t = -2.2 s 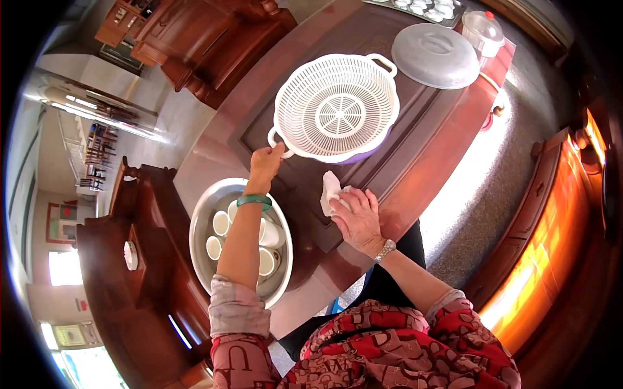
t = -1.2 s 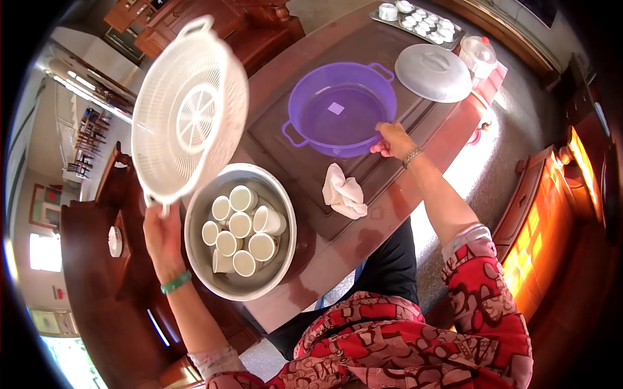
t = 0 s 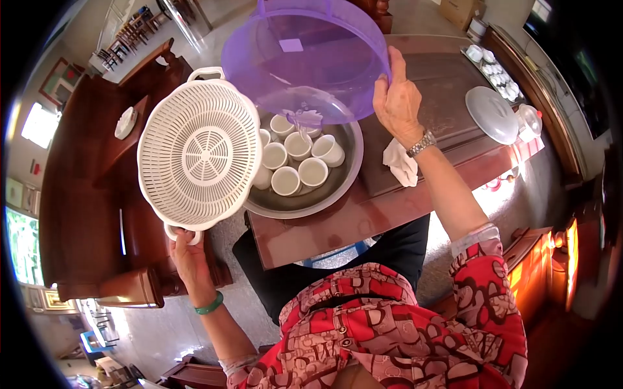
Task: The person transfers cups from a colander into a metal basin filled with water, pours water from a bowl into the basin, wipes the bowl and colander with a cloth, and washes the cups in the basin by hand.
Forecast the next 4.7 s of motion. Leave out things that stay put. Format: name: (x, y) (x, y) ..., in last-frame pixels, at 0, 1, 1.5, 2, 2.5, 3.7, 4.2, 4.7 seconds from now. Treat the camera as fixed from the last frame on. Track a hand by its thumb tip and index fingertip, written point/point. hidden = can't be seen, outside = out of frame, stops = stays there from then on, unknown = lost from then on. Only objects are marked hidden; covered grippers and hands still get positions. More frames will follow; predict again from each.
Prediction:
white plastic colander: (201, 155) (214, 139) (214, 136) (205, 122) (214, 112) (212, 132) (228, 134) (243, 136)
purple plastic bowl: (305, 56) (304, 36) (310, 36) (348, 29) (337, 49) (353, 67) (433, 94) (427, 94)
left hand: (186, 231)/(181, 230) (205, 226)/(201, 212) (207, 225)/(199, 207) (195, 201)/(190, 196) (206, 195)/(190, 184) (195, 200)/(189, 190) (209, 203)/(203, 191) (213, 203)/(210, 189)
right hand: (381, 80)/(393, 50) (395, 59)/(413, 27) (400, 59)/(419, 30) (421, 68)/(439, 49) (409, 86)/(427, 66) (399, 106)/(398, 100) (440, 120)/(435, 119) (448, 119)/(441, 130)

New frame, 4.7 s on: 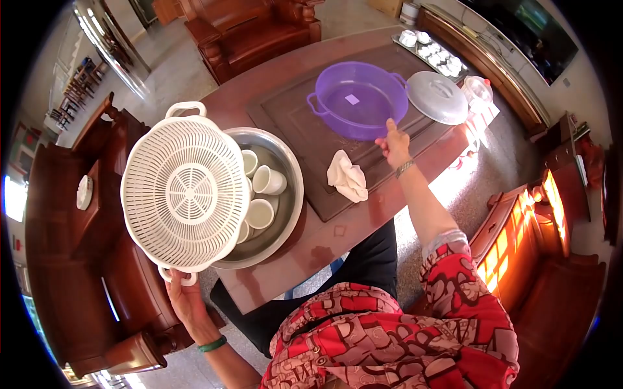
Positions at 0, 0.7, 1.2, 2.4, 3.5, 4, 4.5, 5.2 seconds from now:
white plastic colander: (186, 193) (198, 182) (205, 187) (221, 192) stops
white cloth: (347, 176) (347, 176) (338, 168) (370, 110) (368, 100) (325, 86) (368, 136) (351, 107)
left hand: (172, 270)/(167, 256) (181, 252)/(178, 239) (187, 256)/(184, 242) (351, 135)/(345, 118) (352, 130)/(344, 121) (350, 131)/(343, 123) (352, 131)/(342, 120) (196, 192)/(175, 169)
right hand: (388, 119)/(384, 132) (373, 115)/(367, 128) (338, 185)/(344, 172) (369, 100)/(369, 96) (362, 93)/(363, 93) (329, 85)/(327, 84) (363, 132)/(367, 134) (357, 93)/(360, 96)

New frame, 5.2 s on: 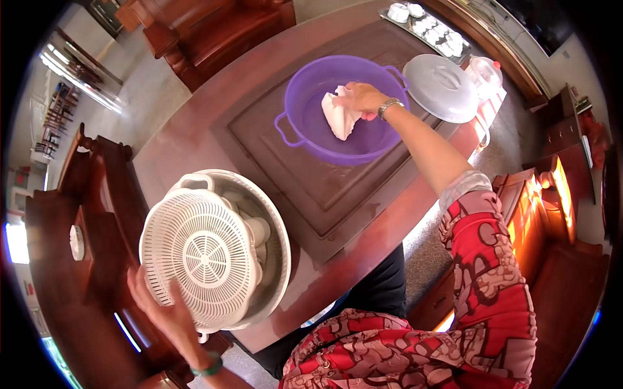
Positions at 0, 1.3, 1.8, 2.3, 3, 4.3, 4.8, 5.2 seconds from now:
white plastic colander: (201, 259) (142, 256) (149, 259) (159, 260) (190, 237) (179, 239) (154, 250) (158, 236)
white cloth: (340, 114) (240, 216) (243, 212) (207, 239) (156, 280) (196, 270) (231, 213) (193, 273)
left hand: (172, 281)/(142, 265) (136, 328)/(132, 320) (141, 328)/(128, 314) (150, 323)/(123, 305) (180, 312)/(146, 288) (179, 314)/(144, 298) (177, 326)/(132, 319) (186, 311)/(142, 306)
right hand: (346, 100)/(350, 102) (242, 218)/(241, 215) (246, 232)/(248, 224) (211, 234)/(208, 227) (173, 293)/(157, 285) (217, 272)/(207, 274) (242, 219)/(237, 210) (207, 273)/(197, 263)

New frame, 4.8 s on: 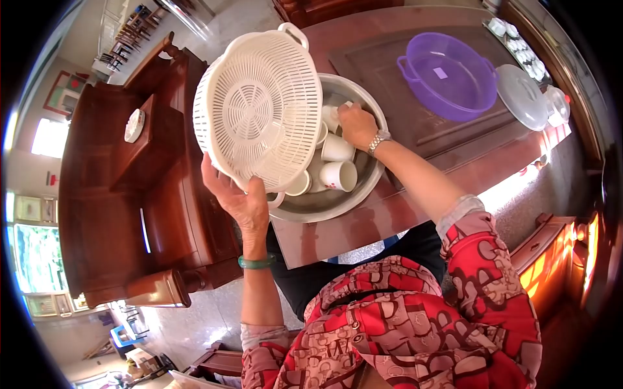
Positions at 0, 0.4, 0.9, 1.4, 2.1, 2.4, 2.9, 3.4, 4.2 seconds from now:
white plastic colander: (257, 111) (267, 103) (289, 106) (287, 110) (291, 112) (264, 108) (264, 112) (281, 106) (274, 111)
white cloth: (337, 115) (291, 141) (302, 149) (302, 142) (289, 169) (334, 111) (337, 120) (245, 111) (233, 86)
left hand: (254, 179)/(207, 151) (270, 169)/(226, 144) (281, 179)/(241, 150) (281, 158)/(227, 139) (264, 164)/(228, 144) (241, 162)/(195, 151) (236, 156)/(195, 150) (246, 146)/(218, 131) (245, 143)/(214, 124)
right hand: (345, 123)/(343, 115) (306, 145)/(300, 134) (311, 155)/(307, 154) (314, 148)/(313, 144) (297, 173)/(289, 170) (341, 117)/(340, 116) (343, 122)/(342, 118) (251, 115)/(247, 96) (249, 89)/(233, 67)

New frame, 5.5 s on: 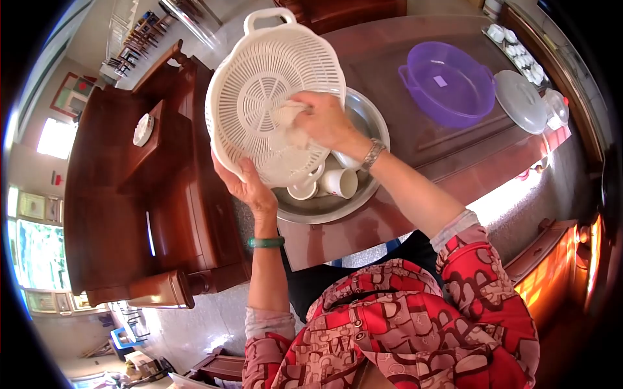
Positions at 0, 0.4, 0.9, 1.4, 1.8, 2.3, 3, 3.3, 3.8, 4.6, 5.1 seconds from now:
white plastic colander: (273, 103) (279, 100) (258, 106) (261, 114) (299, 114) (268, 100) (286, 86) (295, 92) (259, 134) (286, 127) (458, 61)
white cloth: (289, 123) (320, 147) (323, 138) (325, 128) (249, 113) (339, 141) (349, 148) (348, 148) (348, 147) (354, 146) (358, 146)
left hand: (243, 156)/(217, 143) (243, 142)/(215, 128) (222, 146)/(198, 132) (225, 147)/(208, 136) (250, 137)/(237, 126) (239, 140)/(210, 123) (250, 148)/(203, 119) (251, 145)/(214, 118) (208, 168)/(207, 162) (217, 183)/(229, 167) (299, 184)/(286, 175)
right hand: (298, 118)/(289, 106) (329, 148)/(329, 145) (355, 146)/(353, 146) (324, 127)/(327, 121) (251, 115)/(254, 103) (353, 142)/(343, 137) (363, 155)/(358, 144) (364, 156)/(360, 145) (350, 142)/(352, 136) (344, 142)/(337, 150) (467, 87)/(461, 87)

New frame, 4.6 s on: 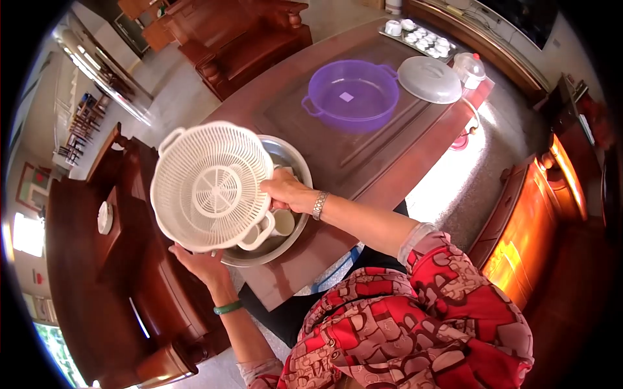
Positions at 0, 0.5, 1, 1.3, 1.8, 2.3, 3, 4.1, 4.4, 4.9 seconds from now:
white plastic colander: (213, 187) (348, 73) (359, 72) (356, 79) (352, 89) (346, 89) (356, 91) (356, 98) stops
purple plastic bowl: (352, 95) (352, 95) (352, 95) (352, 95) (352, 95) (352, 95) (352, 95) (357, 98) (358, 99) (359, 127)
left hand: (172, 247)/(180, 233) (243, 232)/(230, 227) (246, 232)/(237, 228) (244, 232)/(238, 229) (243, 234)/(237, 230) (243, 233)/(236, 229) (309, 120)/(306, 118) (306, 121)/(310, 123) (303, 117)/(305, 117) (306, 121)/(304, 115)
right hand: (262, 184)/(259, 192) (363, 92)/(358, 95) (352, 94)/(347, 96) (339, 91)/(337, 95) (361, 103)/(345, 112) (356, 106)/(338, 115) (373, 117)/(360, 129) (377, 109)/(379, 121) (398, 75)/(399, 76) (398, 75)/(401, 76)

